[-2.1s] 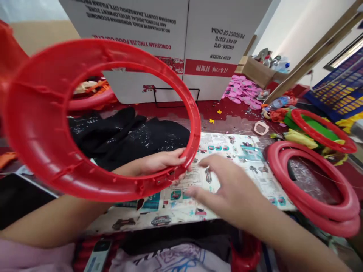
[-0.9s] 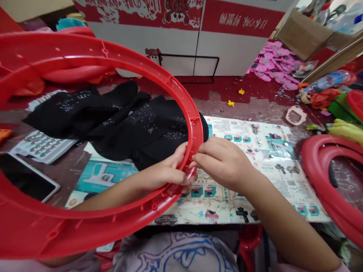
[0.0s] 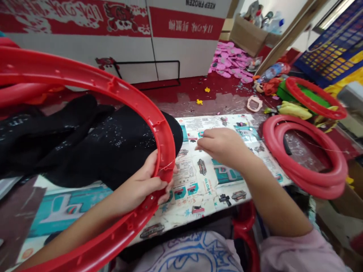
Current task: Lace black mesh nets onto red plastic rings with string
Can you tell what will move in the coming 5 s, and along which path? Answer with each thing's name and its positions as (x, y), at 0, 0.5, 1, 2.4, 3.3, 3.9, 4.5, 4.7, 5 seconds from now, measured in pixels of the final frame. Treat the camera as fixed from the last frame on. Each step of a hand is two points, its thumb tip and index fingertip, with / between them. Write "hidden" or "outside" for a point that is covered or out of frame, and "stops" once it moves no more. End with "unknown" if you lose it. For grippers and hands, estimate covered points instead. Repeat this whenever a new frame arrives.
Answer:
large red plastic ring frame: (71, 162) (68, 166) (39, 186) (73, 182) (65, 184) (60, 189) (42, 185) (56, 191) (62, 199)
thin shiny string: (190, 148) (216, 111) (176, 165) (176, 169) (180, 167) (177, 171) (173, 151) (175, 155) (181, 159)
left hand: (170, 183)/(172, 152) (175, 188)/(176, 155) (172, 185)/(173, 152) (180, 180)/(181, 165) (181, 197)/(180, 161) (181, 180)/(177, 155) (169, 181)/(170, 147) (171, 190)/(174, 154) (170, 197)/(176, 162)
right hand: (197, 145)/(205, 146) (224, 89)/(230, 87) (172, 170)/(176, 164) (174, 169)/(175, 173) (177, 169)/(179, 170) (175, 172)/(176, 173) (169, 153)/(167, 151) (173, 156)/(173, 158) (173, 160)/(171, 165)

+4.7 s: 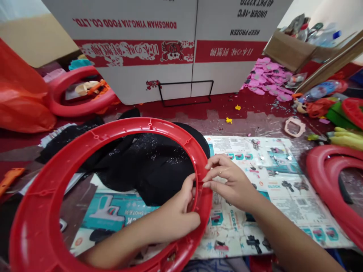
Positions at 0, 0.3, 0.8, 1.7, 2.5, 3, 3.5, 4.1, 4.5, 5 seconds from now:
large red plastic ring frame: (111, 200) (113, 208) (114, 207) (128, 218) (126, 212) (131, 208) (135, 211) (133, 211) (125, 214) (130, 219)
thin shiny string: (207, 182) (211, 186) (210, 189) (208, 187) (213, 186) (220, 186) (228, 185) (227, 186) (219, 182) (216, 180)
left hand: (198, 219)/(202, 175) (198, 226)/(203, 184) (203, 206)/(199, 182) (207, 204)/(201, 180) (203, 215)/(202, 189) (204, 216)/(204, 189) (209, 220)/(208, 196) (212, 208)/(205, 185) (202, 215)/(202, 191) (210, 224)/(205, 191)
right hand: (204, 183)/(204, 185) (203, 185)/(202, 191) (198, 191)/(197, 193) (199, 188)/(194, 188) (201, 190)/(201, 193) (201, 197)/(211, 198) (200, 198)/(211, 197) (199, 192)/(207, 194) (199, 192)/(199, 193) (199, 193)/(199, 194)

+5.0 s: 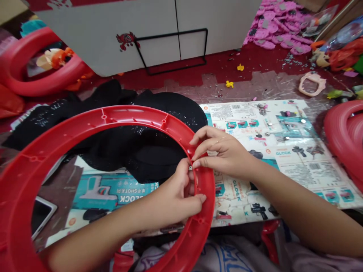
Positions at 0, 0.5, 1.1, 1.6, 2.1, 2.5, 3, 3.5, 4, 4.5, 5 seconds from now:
large red plastic ring frame: (105, 196) (98, 200) (103, 197) (105, 200) (103, 199) (104, 199) (108, 213) (102, 208) (100, 206) (103, 208) (101, 211)
thin shiny string: (212, 148) (210, 148) (213, 152) (219, 148) (217, 151) (222, 149) (227, 151) (224, 151) (226, 154) (226, 153) (231, 157)
left hand: (207, 194)/(202, 163) (201, 179)/(196, 158) (205, 198)/(202, 167) (211, 183)/(203, 157) (202, 188)/(204, 162) (205, 198)/(201, 160) (211, 187)/(208, 164) (203, 189)/(203, 168) (206, 197)/(208, 170) (207, 208)/(214, 181) (209, 207)/(211, 176)
right hand: (192, 164)/(192, 165) (191, 166)/(189, 165) (192, 167)/(193, 169) (196, 163)/(194, 171) (194, 168)/(194, 169) (195, 173)/(196, 173) (198, 169)/(197, 173) (196, 170)/(195, 173) (193, 169)/(192, 172) (197, 172)/(199, 174) (198, 176)/(201, 176)

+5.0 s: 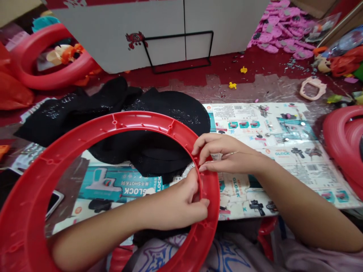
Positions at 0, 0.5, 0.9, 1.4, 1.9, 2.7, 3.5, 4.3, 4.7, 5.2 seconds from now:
large red plastic ring frame: (111, 198) (107, 194) (108, 191) (112, 195) (111, 196) (110, 200) (111, 196) (120, 189) (119, 191) (122, 189)
thin shiny string: (233, 154) (228, 155) (234, 153) (237, 158) (237, 157) (238, 164) (234, 159) (236, 161) (233, 157) (236, 157)
left hand: (210, 200)/(213, 172) (201, 179)/(199, 159) (205, 190)/(203, 163) (207, 203)/(211, 170) (209, 205)/(210, 173) (203, 193)/(203, 170) (204, 200)/(205, 165) (207, 203)/(207, 164) (204, 203)/(208, 176) (209, 202)/(207, 166)
right hand: (201, 170)/(203, 171) (199, 168)/(199, 172) (200, 172)/(200, 171) (200, 170)/(201, 172) (200, 173)/(203, 174) (203, 164)/(202, 169) (200, 170)/(200, 174) (201, 173)/(202, 179) (198, 172)/(201, 179) (203, 167)/(203, 175)

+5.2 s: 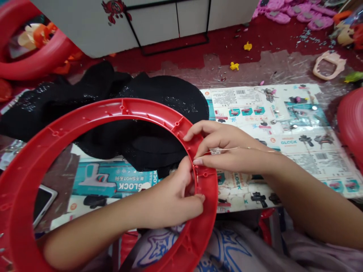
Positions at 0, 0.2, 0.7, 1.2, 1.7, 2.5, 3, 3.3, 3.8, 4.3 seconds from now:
large red plastic ring frame: (107, 189) (104, 192) (87, 200) (71, 199) (66, 200) (89, 198) (89, 193) (91, 194) (85, 193) (84, 199)
thin shiny string: (237, 148) (239, 147) (231, 147) (235, 138) (233, 130) (236, 153) (236, 149) (236, 150) (241, 152) (234, 162)
left hand: (207, 197)/(206, 158) (216, 188)/(208, 155) (195, 161)/(196, 147) (197, 173)/(198, 153) (201, 183)/(201, 156) (209, 175)/(206, 157) (204, 189)/(208, 168) (205, 193)/(212, 170) (213, 178)/(210, 161) (203, 177)/(201, 153)
right hand: (200, 161)/(199, 169) (201, 160)/(200, 167) (193, 161)/(190, 160) (194, 164)/(195, 163) (186, 156)/(188, 159) (195, 160)/(196, 164) (197, 157)/(196, 162) (195, 160)/(196, 165) (202, 159)/(200, 166) (199, 163)/(194, 169)

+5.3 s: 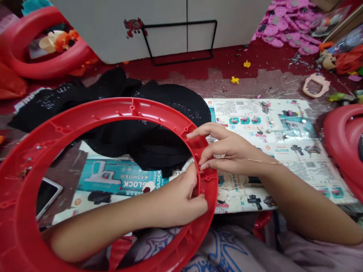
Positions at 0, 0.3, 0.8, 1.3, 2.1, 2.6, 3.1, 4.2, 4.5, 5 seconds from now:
large red plastic ring frame: (107, 187) (108, 191) (105, 193) (99, 190) (111, 187) (111, 182) (111, 183) (115, 185) (114, 186) (99, 190)
thin shiny string: (241, 159) (242, 162) (239, 163) (237, 159) (235, 156) (238, 156) (238, 157) (243, 163) (242, 163) (233, 157)
left hand: (204, 197)/(215, 166) (208, 200)/(215, 171) (211, 178)/(206, 159) (203, 181)/(206, 162) (215, 193)/(217, 162) (205, 185)/(209, 162) (205, 195)/(213, 171) (216, 199)/(219, 170) (211, 172)/(208, 155) (205, 183)/(202, 153)
right hand: (203, 164)/(202, 169) (203, 162)/(202, 167) (203, 168)/(202, 173) (200, 167)/(199, 168) (206, 164)/(206, 167) (205, 164)/(204, 163) (205, 165)/(204, 166) (212, 168)/(210, 170) (208, 168)/(207, 170) (204, 164)/(203, 164)

